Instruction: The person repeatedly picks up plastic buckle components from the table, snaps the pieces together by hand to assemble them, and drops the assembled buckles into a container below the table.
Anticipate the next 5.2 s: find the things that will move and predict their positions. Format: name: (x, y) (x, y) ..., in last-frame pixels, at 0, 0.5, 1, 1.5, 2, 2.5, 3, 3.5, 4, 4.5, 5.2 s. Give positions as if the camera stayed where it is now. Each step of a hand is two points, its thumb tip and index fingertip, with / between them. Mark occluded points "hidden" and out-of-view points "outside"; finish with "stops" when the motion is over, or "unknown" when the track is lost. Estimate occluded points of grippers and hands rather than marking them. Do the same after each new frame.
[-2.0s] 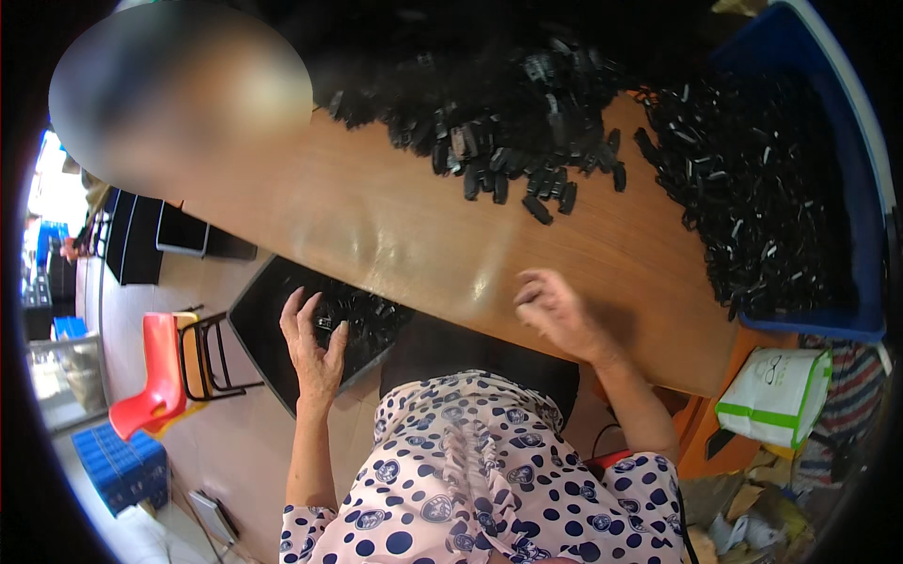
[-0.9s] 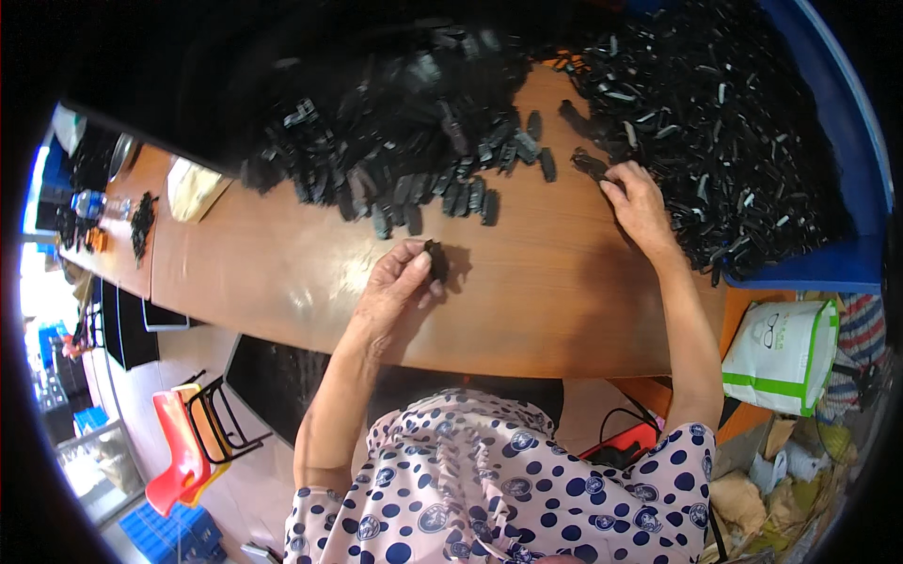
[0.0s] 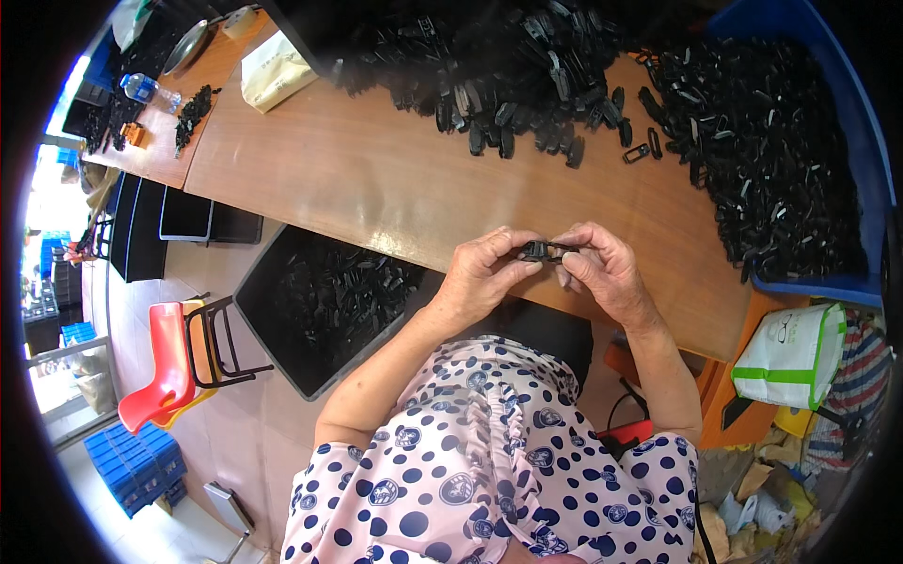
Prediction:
black buckle body: (533, 251) (541, 284) (547, 283) (574, 249) (559, 220) (544, 194) (495, 245) hidden hidden hidden hidden
black buckle loop: (560, 251) (553, 284) (557, 288) (574, 252) (559, 223) (543, 195) (495, 245) hidden hidden hidden hidden
black buckle body: (574, 151) (574, 151) (574, 151) (574, 151) (574, 168) (574, 189) (530, 231) (531, 271) (530, 274) (466, 274) hidden
black buckle loop: (636, 152) (636, 152) (636, 152) (636, 152) (627, 169) (615, 191) (552, 235) (548, 279) (542, 286) (472, 285) hidden
left hand: (535, 268)/(539, 243) (540, 298)/(545, 270) (545, 301)/(547, 279) (587, 257)/(593, 249) (570, 157)/(581, 151) (576, 202)/(568, 175) (528, 242)/(532, 215) (529, 291)/(521, 271) (530, 302)/(515, 287) (466, 280)/(484, 269) (397, 263)/(396, 234)
right hand: (568, 259)/(555, 246) (566, 284)/(566, 281) (564, 278)/(555, 277) (581, 260)/(554, 243) (642, 158)/(628, 136) (633, 186)/(612, 171) (563, 233)/(555, 228) (549, 261)/(554, 251) (571, 282)/(548, 262) (462, 284)/(444, 286) (532, 272)/(520, 255)

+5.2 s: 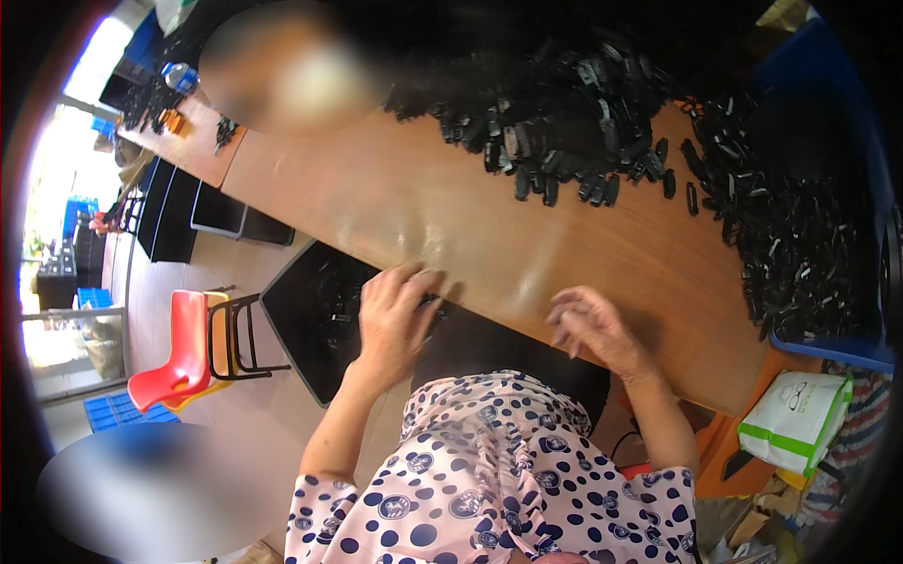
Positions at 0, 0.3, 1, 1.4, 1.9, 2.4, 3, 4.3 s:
black buckle body: (550, 190) (554, 202) (560, 225) (559, 279) (577, 326) (580, 351) (572, 353) hidden
black buckle loop: (691, 197) (691, 197) (673, 235) (602, 308) (595, 337) (591, 356) (581, 357) hidden
left hand: (431, 303)/(434, 275) (529, 204)/(552, 193) (558, 223)/(561, 212) (564, 292)/(569, 264) (571, 335)/(582, 310) (573, 364)/(583, 343) (567, 363)/(577, 339) (666, 183)/(658, 168)
right hand: (561, 323)/(550, 304) (682, 245)/(688, 238) (677, 226)/(669, 210) (608, 304)/(604, 297) (601, 335)/(600, 326) (599, 356)/(604, 356) (583, 350)/(588, 353) (721, 209)/(724, 198)

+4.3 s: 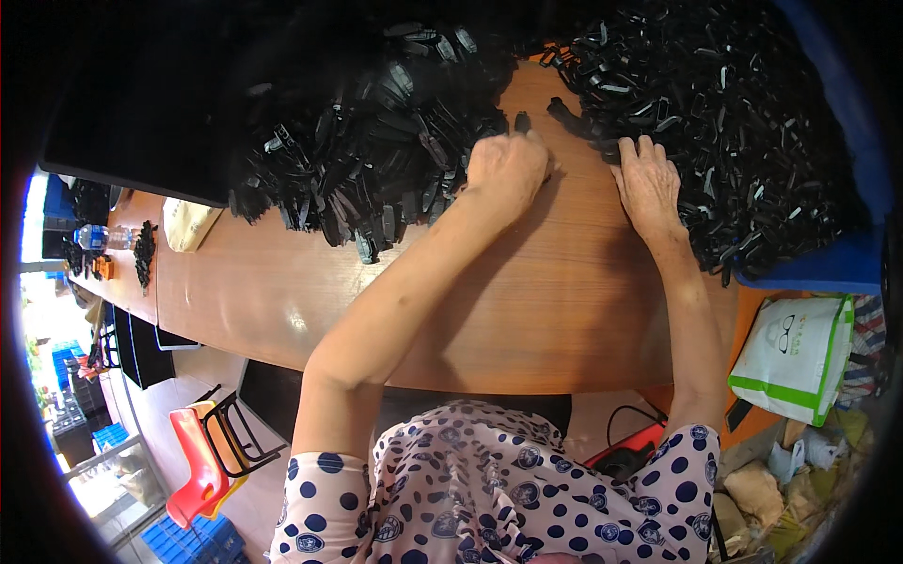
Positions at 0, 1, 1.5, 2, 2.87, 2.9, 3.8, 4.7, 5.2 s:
black buckle body: hidden (517, 286) (484, 327) (490, 336) (497, 380) (497, 381) (472, 284) (479, 301) (458, 350)
black buckle loop: hidden (534, 279) (522, 317) (520, 329) (507, 376) (508, 377) (476, 280) (478, 296) (461, 342)
black buckle body: hidden hidden hidden hidden hidden hidden hidden (518, 268) (500, 334)
black buckle loop: hidden hidden (570, 252) (570, 252) (570, 252) (570, 252) (570, 252) (557, 294) (525, 353)
left hand: (544, 163)/(528, 151) (519, 300)/(520, 275) (488, 335)/(486, 308) (491, 341)/(493, 318) (496, 388)/(497, 371) (497, 390)/(498, 373) (496, 284)/(495, 277) (511, 266)/(505, 259) (500, 351)/(501, 326)
right hand: (628, 163)/(628, 149) (531, 300)/(526, 249) (524, 327)/(530, 297) (526, 338)/(528, 314) (514, 373)/(526, 368) (514, 375)/(525, 369) (523, 326)/(520, 290) (570, 280)/(553, 272) (533, 349)/(529, 340)

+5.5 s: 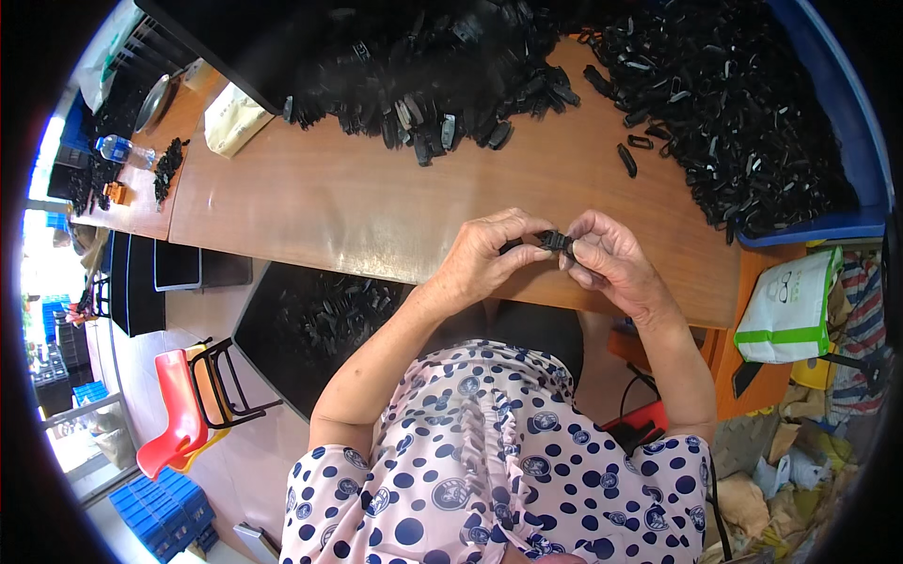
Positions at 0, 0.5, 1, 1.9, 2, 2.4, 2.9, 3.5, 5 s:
black buckle body: (508, 247) (501, 256) (495, 265) hidden hidden hidden hidden hidden hidden
black buckle loop: (508, 247) (501, 256) (495, 265) hidden hidden hidden hidden hidden hidden
black buckle body: (550, 240) (547, 268) (539, 258) hidden hidden hidden hidden hidden hidden
black buckle loop: (567, 245) (560, 269) (545, 273) hidden hidden hidden hidden hidden hidden
black buckle body: hidden hidden hidden hidden hidden hidden hidden (514, 161) (558, 235)
black buckle loop: (626, 159) (626, 159) (626, 159) (626, 159) (626, 159) (628, 154) (616, 168) (572, 209) (572, 249)
left hand: (543, 254)/(549, 231) (540, 279)/(544, 259) (533, 266)/(540, 253) (341, 326)/(330, 306) (333, 301)/(330, 277) (487, 140)/(509, 130) (493, 136)/(502, 132) (503, 173)/(511, 158) (553, 245)/(554, 235)
right hand: (575, 245)/(571, 239) (567, 272)/(573, 269) (550, 257)/(523, 267) (538, 240)/(538, 211) (589, 193)/(595, 176) (622, 164)/(630, 154) (616, 172)/(619, 164) (579, 207)/(578, 201) (571, 229)/(559, 237)

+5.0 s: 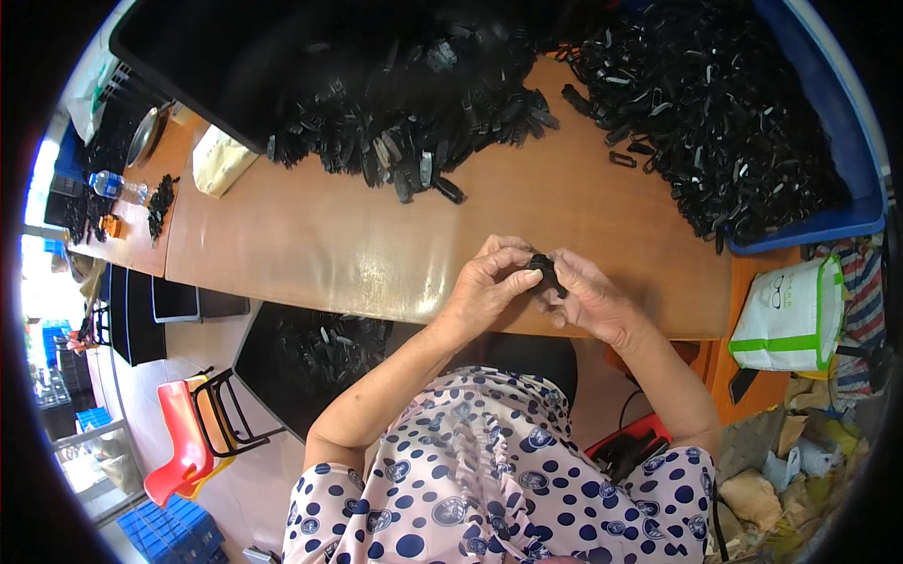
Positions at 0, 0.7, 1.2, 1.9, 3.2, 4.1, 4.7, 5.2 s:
black buckle body: hidden hidden hidden hidden (538, 278) (517, 321) (522, 302) (484, 300)
black buckle loop: (622, 159) (622, 159) (622, 159) (617, 222) (575, 283) (517, 323) (515, 307) (490, 284)
black buckle body: hidden hidden hidden (539, 227) (491, 234) stops
left hand: (536, 277)/(537, 266) (552, 128)/(559, 119) (615, 112)/(609, 103) (535, 214)/(539, 212) (535, 294)/(538, 272) (515, 336)/(514, 315) (516, 320)/(518, 302) (491, 310)/(501, 298)
right hand: (553, 260)/(543, 267) (598, 185)/(605, 163) (625, 178)/(630, 166) (604, 229)/(590, 216) (577, 277)/(586, 265) (534, 323)/(538, 319) (528, 323)/(490, 297) (491, 314)/(468, 309)

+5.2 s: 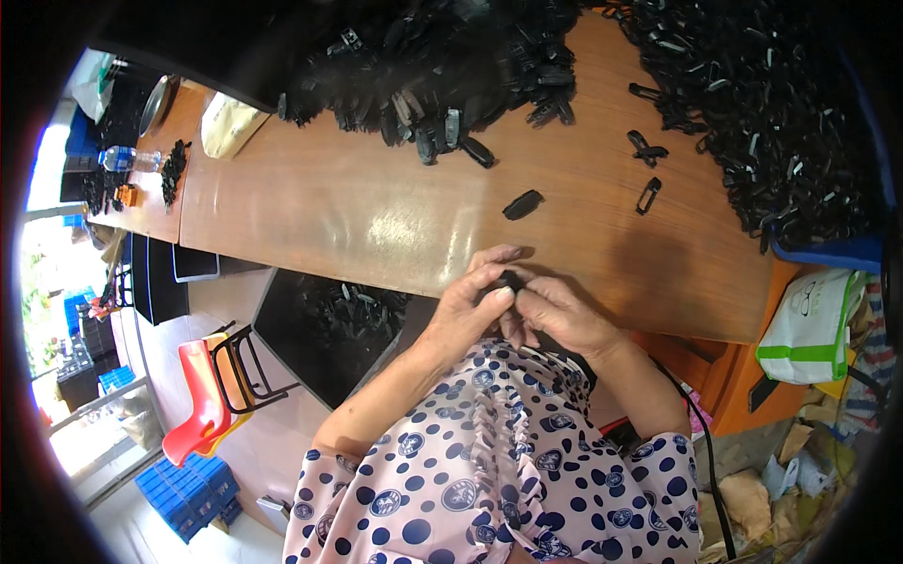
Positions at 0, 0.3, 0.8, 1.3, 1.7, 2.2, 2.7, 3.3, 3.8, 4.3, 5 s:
black buckle body: (522, 204) (522, 204) (527, 200) (521, 255) (525, 276) (535, 279) (538, 293) (562, 255) (517, 218) (477, 188) (485, 250)
black buckle loop: (648, 196) (648, 196) (641, 187) (543, 268) (542, 288) (556, 282) (550, 296) (560, 273) (516, 226) (477, 188) (485, 250)
black buckle body: (477, 151) (477, 151) (477, 151) (477, 151) (477, 151) (477, 151) (477, 151) (477, 151) (481, 156) (502, 177) (525, 237)
black buckle loop: (652, 152) (652, 152) (652, 152) (652, 152) (652, 152) (652, 152) (652, 152) (652, 152) (649, 154) (637, 157) (560, 240)
black buckle loop: (639, 144) (639, 144) (639, 144) (639, 144) (639, 144) (639, 144) (639, 144) (639, 144) (639, 144) (626, 171) (597, 177)
left hand: (515, 294)/(527, 280) (380, 327)/(367, 307) (514, 212)/(508, 191) (513, 272)/(516, 241) (514, 288)/(518, 267) (528, 291)/(533, 268) (538, 306)/(540, 278) (554, 267)/(563, 249) (462, 177)/(476, 155) (504, 188)/(501, 170) (527, 254)/(525, 227)
right hand: (515, 297)/(490, 289) (584, 268)/(589, 232) (645, 201)/(643, 178) (555, 260)/(550, 250) (553, 284)/(549, 278) (568, 280)/(561, 273) (556, 292)/(562, 294) (566, 251)/(527, 252) (656, 165)/(662, 146) (639, 162)/(648, 165) (568, 252)/(560, 234)

